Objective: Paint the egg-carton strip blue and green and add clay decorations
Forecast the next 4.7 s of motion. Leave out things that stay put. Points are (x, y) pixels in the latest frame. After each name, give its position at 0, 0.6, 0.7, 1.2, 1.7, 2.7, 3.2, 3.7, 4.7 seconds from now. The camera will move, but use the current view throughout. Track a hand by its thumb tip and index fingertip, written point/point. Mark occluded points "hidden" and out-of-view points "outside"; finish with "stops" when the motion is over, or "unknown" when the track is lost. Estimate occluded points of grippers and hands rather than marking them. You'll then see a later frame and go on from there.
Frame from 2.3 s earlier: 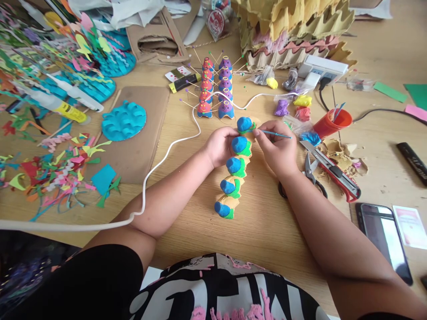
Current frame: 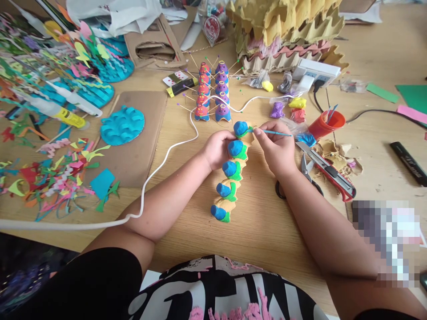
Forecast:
right hand: (254, 129)/(259, 134) (257, 128)/(262, 134) (258, 127)/(263, 134) (258, 126)/(263, 132) (261, 123)/(266, 131) (257, 123)/(264, 131) (258, 122)/(267, 132) (257, 122)/(266, 131) (256, 128)/(269, 132)

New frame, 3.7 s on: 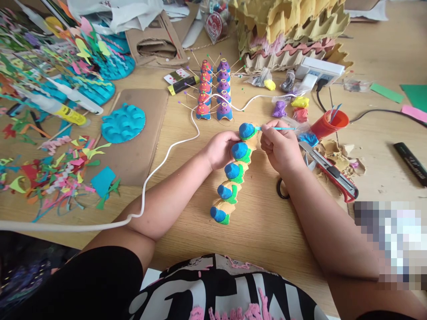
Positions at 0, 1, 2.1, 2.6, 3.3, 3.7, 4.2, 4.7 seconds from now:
blue and green egg-carton strip: (234, 172) (235, 174) (234, 170) (235, 170) (248, 167) (253, 166) (250, 170) (252, 175)
thin blue sculpting tool: (276, 129) (279, 129) (277, 130) (290, 124) hidden hidden hidden hidden
left hand: (241, 138)/(248, 136) (242, 140)/(250, 138) (239, 137)/(247, 136) (240, 137)/(244, 134) (247, 133)/(251, 131) (250, 123)/(257, 128) (247, 118)/(259, 124) (251, 124)/(263, 126)
right hand: (260, 121)/(268, 130) (259, 127)/(271, 131) (258, 124)/(267, 132) (273, 117)/(277, 123) (264, 122)/(262, 135) (269, 120)/(268, 133) (264, 124)/(263, 134) (269, 124)/(267, 134)

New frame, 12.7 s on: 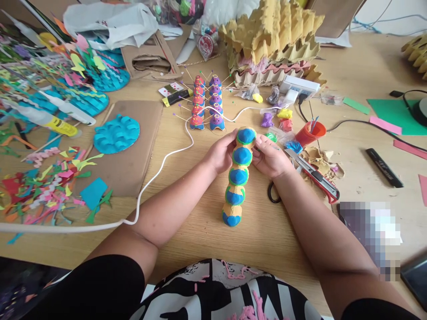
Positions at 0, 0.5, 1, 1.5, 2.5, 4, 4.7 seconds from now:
blue and green egg-carton strip: (239, 176) (241, 175) (242, 174) (245, 177) (246, 183) (238, 172) (239, 171)
thin blue sculpting tool: (268, 144) (272, 145) (281, 133) (272, 131) (269, 128) hidden hidden
left hand: (237, 129)/(247, 133) (239, 127)/(246, 133) (245, 126)/(244, 133) (247, 129)/(247, 137) (252, 137)/(248, 144) (242, 124)/(244, 135) (243, 127)/(245, 134)
right hand: (256, 137)/(257, 146) (258, 138)/(259, 145) (268, 127)/(273, 128) (261, 130)/(262, 133) (248, 138)/(258, 138) (257, 128)/(259, 137) (255, 128)/(259, 143)

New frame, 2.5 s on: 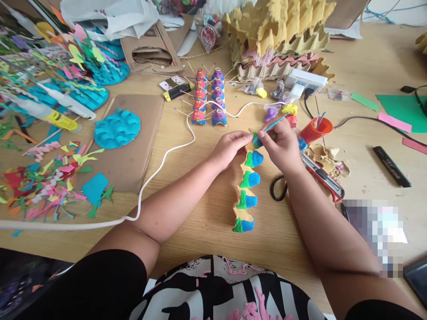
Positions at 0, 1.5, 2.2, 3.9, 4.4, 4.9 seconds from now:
blue and green egg-carton strip: (249, 180) (241, 169) stops
thin blue sculpting tool: (274, 124) hidden hidden hidden (272, 137) (273, 140)
left hand: (256, 132)/(252, 141) (246, 119)/(247, 131) (247, 122)/(249, 129) (245, 128)/(256, 130) (245, 127)/(253, 127) (247, 126)/(255, 126)
right hand: (252, 134)/(262, 134) (261, 123)/(263, 133) (259, 124)/(263, 140) (264, 123)/(256, 137) (259, 130)/(258, 133) (260, 131)/(259, 136)

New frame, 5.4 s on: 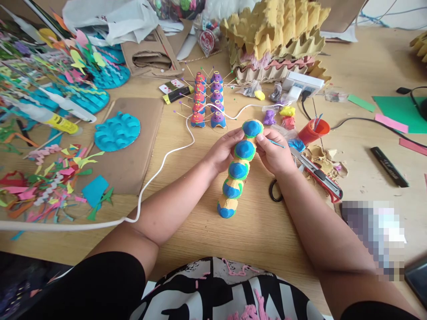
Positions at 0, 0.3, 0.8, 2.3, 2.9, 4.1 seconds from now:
left hand: (245, 129)/(253, 130) (244, 129)/(253, 129) (246, 127)/(251, 131) (244, 126)/(250, 131) (245, 132)/(249, 130) (235, 117)/(244, 130)

